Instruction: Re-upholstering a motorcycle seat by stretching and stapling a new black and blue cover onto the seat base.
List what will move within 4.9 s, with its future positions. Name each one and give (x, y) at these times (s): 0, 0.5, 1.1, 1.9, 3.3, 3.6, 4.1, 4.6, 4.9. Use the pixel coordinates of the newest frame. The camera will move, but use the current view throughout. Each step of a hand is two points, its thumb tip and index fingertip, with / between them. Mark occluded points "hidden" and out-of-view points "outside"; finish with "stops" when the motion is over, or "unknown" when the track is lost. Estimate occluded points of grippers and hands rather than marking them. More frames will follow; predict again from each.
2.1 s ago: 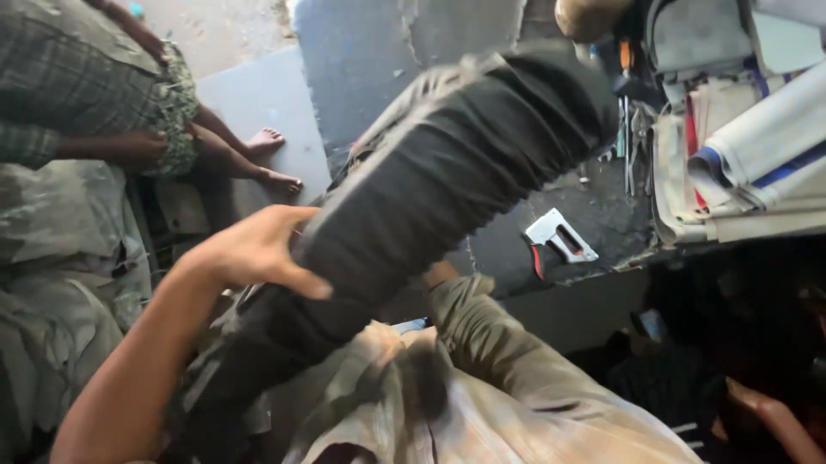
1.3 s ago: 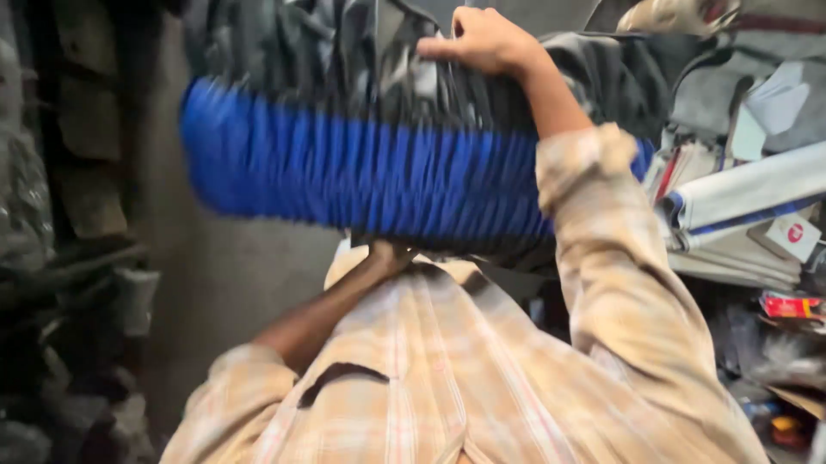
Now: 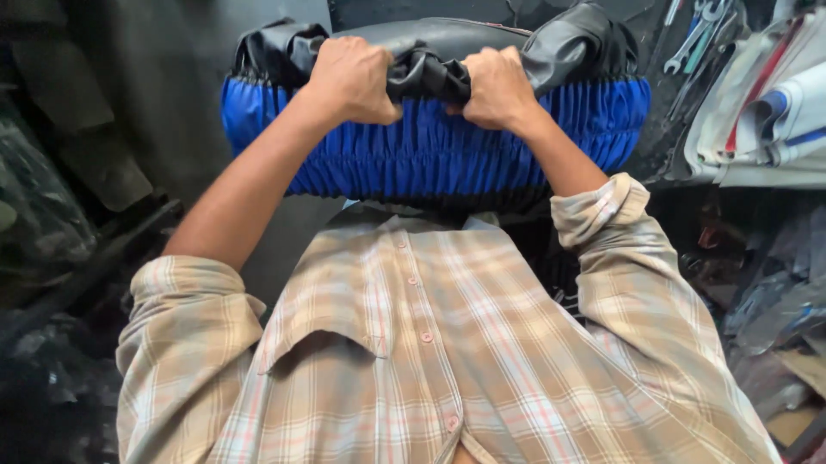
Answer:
motorcycle seat with black and blue cover: (432, 113) (424, 109) (416, 127) (408, 142) (409, 131) (417, 115) (422, 142) stops
left hand: (381, 116)/(372, 80) (351, 83)/(362, 61) (364, 91)/(364, 70) (374, 104)/(381, 69) (369, 30)/(340, 15) (376, 16)/(356, 14) (368, 111)/(364, 91) (394, 131)/(374, 109) (391, 108)/(380, 62)
right hand: (451, 115)/(460, 87) (455, 80)/(457, 66) (432, 101)/(453, 68) (431, 109)/(455, 57) (416, 34)/(436, 15) (421, 10)/(438, 3) (438, 120)/(436, 73) (434, 106)/(428, 75) (420, 88)/(427, 88)

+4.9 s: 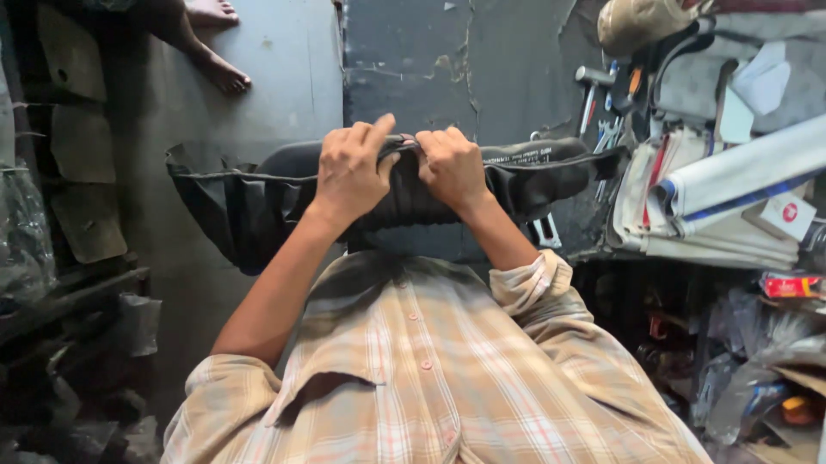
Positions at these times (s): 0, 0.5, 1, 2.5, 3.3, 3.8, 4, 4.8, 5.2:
motorcycle seat with black and blue cover: (413, 183) (405, 180) (402, 161) (402, 108) (407, 141) (405, 149) (408, 153) (392, 151) (383, 153)
metal staple gun with red handle: (546, 232) (546, 232) (546, 232) (546, 232) (546, 232) (528, 222) (526, 226) (410, 221) (400, 214)
left hand: (394, 155)/(388, 121) (391, 140)/(389, 125) (395, 107)/(387, 111) (368, 146)/(363, 109) (392, 212)/(400, 204) (389, 214)/(393, 203) (389, 217)/(392, 206) (383, 218)/(394, 207) (375, 205)/(381, 198)
right hand: (416, 145)/(421, 145) (421, 144)/(413, 120) (423, 108)/(430, 109) (382, 107)/(387, 107) (433, 160)/(428, 154) (495, 249)/(536, 228) (502, 249)/(524, 232) (419, 237)/(414, 235) (405, 232)/(413, 242)

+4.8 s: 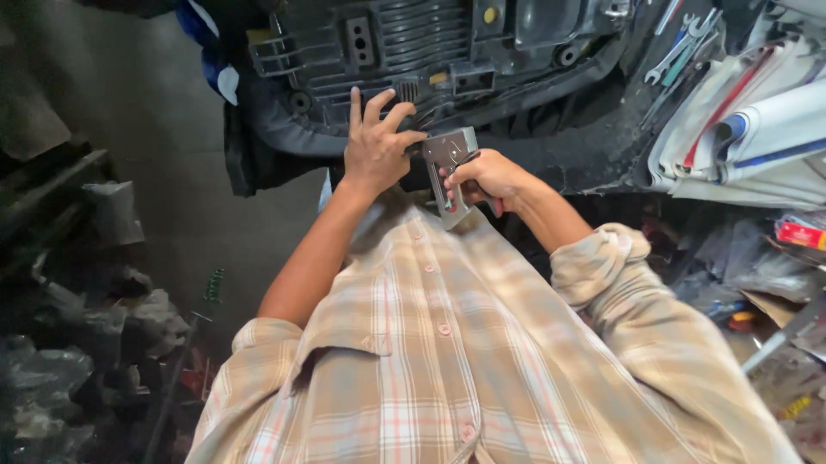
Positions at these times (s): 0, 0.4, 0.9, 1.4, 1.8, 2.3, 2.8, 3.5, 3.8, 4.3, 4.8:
motorcycle seat with black and blue cover: (426, 62) (414, 65) (433, 67) (454, 56) outside outside outside outside outside outside (466, 50)
metal staple gun with red handle: (452, 174) (442, 168) (487, 203) (481, 205) stops
left hand: (409, 152)/(424, 140) (401, 138)/(409, 129) (414, 156)/(418, 133) (416, 145)/(422, 108) (400, 41)/outside outside outside outside outside outside (411, 134)/(406, 141)
right hand: (452, 179)/(444, 174) (436, 173)/(445, 185) (481, 222)/(478, 207) (446, 147)/(466, 127) (469, 26)/outside outside outside outside outside outside (428, 125)/(431, 122)

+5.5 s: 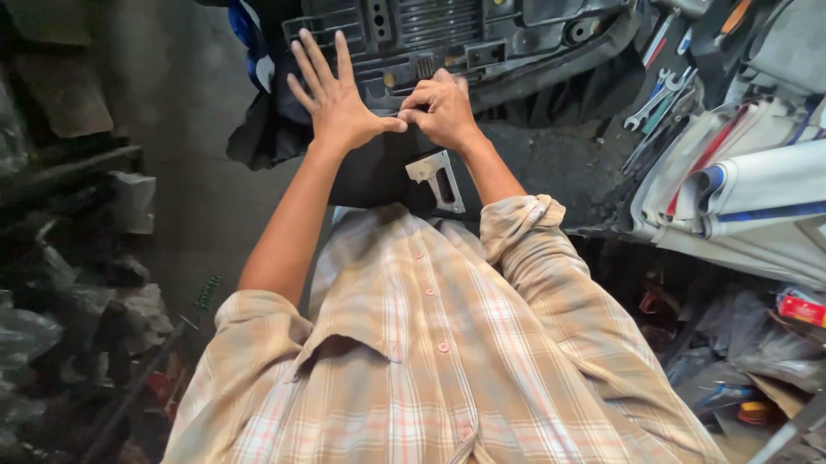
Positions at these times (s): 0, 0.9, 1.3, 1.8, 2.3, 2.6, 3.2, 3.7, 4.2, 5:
motorcycle seat with black and blue cover: (445, 45) (447, 74) (432, 76) (414, 78) (421, 92) (435, 80) (465, 51) (466, 33) (471, 28) (440, 5)
metal staple gun with red handle: (435, 180) (439, 194) (415, 176) (404, 169) (406, 180) (418, 188) (506, 162) stops
left hand: (404, 124)/(331, 31) (415, 141)/(354, 50) (407, 139)/(345, 54) (395, 143)/(339, 81) (397, 147)/(341, 96) (402, 136)/(339, 71) (428, 111)/(361, 18) (428, 99)/outside (381, 134)/(348, 110) outside
right hand: (403, 116)/(405, 114) (432, 218)/(438, 191) (401, 200)/(411, 187) (387, 187)/(402, 186) (386, 188)/(404, 192) (408, 208)/(424, 186) (455, 126)/(460, 109) (454, 112)/(459, 99) (439, 105)/(453, 68) (348, 20)/outside

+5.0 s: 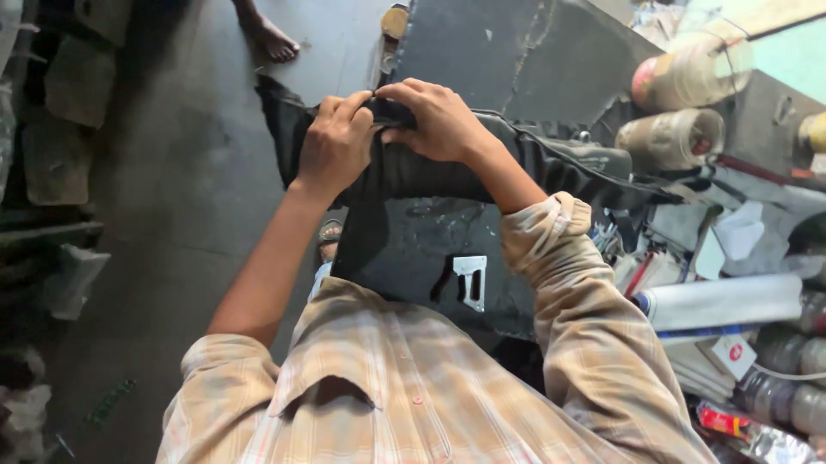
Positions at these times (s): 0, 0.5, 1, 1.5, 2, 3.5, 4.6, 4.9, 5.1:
motorcycle seat with black and blue cover: (452, 152) (443, 157) (450, 143) (446, 141) (455, 148) (440, 221) (438, 214) (436, 196) (441, 184)
metal staple gun with red handle: (466, 281) (466, 281) (466, 281) (466, 281) (466, 281) (430, 318) (441, 321) (467, 345) (467, 345)
left hand: (371, 125)/(364, 119) (362, 107)/(362, 96) (362, 95)/(367, 69) (373, 56)/(368, 63) (359, 196)/(353, 194) (397, 270)/(339, 210) (391, 249)/(327, 195) (383, 241)/(322, 178) (387, 238)/(358, 178)
right hand: (385, 148)/(379, 95) (376, 120)/(371, 70) (389, 86)/(385, 61) (398, 53)/(412, 64) (365, 193)/(382, 192) (425, 337)/(421, 322) (429, 332)/(441, 309) (440, 259)/(449, 230) (436, 246)/(436, 234)

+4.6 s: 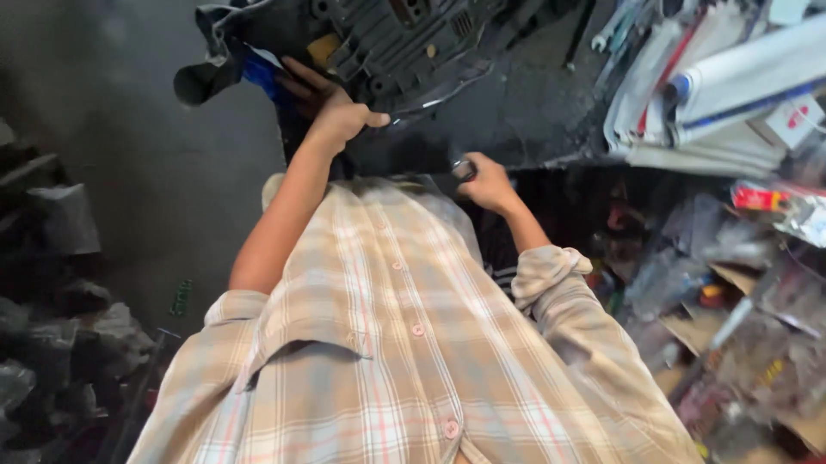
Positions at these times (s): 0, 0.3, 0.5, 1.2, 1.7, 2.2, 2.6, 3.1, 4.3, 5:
motorcycle seat with black and blue cover: (426, 36) (415, 10) outside outside outside outside outside outside outside (412, 19)
metal staple gun with red handle: (465, 171) (500, 188) (500, 188) (500, 188) (500, 188) (500, 188) (500, 188) (500, 188) (516, 143) (437, 146)
left hand: (383, 105)/(278, 60) (369, 99)/(259, 39) (370, 94)/(300, 19) (324, 26)/(318, 29) outside outside outside (347, 8)/(340, 7) (368, 73)/(253, 5) (380, 86)/(271, 22)
right hand: (455, 184)/(461, 155) (444, 98)/(445, 56) (434, 83)/(429, 67) (387, 33)/outside outside outside outside (352, 19)/(363, 9) (463, 171)/(500, 134) (434, 190)/(431, 172)

